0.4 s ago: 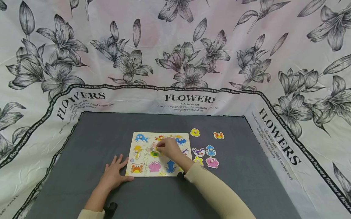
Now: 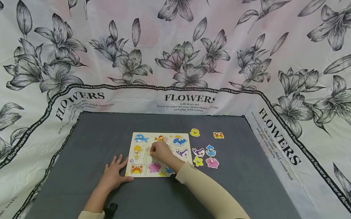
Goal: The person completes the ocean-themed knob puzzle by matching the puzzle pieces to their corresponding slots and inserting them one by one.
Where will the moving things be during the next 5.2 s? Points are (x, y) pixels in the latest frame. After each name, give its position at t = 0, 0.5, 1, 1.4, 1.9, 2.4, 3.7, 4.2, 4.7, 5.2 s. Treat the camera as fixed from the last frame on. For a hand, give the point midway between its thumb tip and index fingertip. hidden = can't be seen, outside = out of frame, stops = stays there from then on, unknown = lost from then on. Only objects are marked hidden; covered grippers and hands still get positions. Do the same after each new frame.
round yellow fish puzzle piece: (195, 133) (195, 132) (194, 132) (168, 149) stops
orange crab puzzle piece: (219, 136) (219, 136) (219, 136) (219, 136) (219, 136) (219, 136) (219, 136) (215, 133) (137, 168) (135, 168)
right hand: (154, 153) (184, 130) (196, 130) (172, 145) (171, 143) (199, 143) (203, 136) (216, 133) (144, 163) (140, 162)

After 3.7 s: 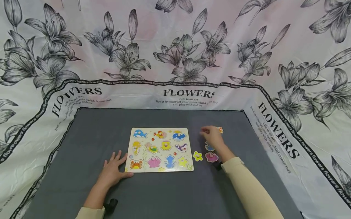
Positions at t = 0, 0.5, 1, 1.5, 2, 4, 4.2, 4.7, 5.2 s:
orange crab puzzle piece: (220, 130) (215, 128) (137, 163) stops
blue squid puzzle piece: (209, 147) (209, 147) (209, 147) (209, 147) (209, 147) (209, 145) (209, 146) (171, 162) (170, 162)
right hand: (203, 131) (215, 127) (144, 158) (140, 158) (208, 141) (209, 143) (211, 143) (175, 158) unknown

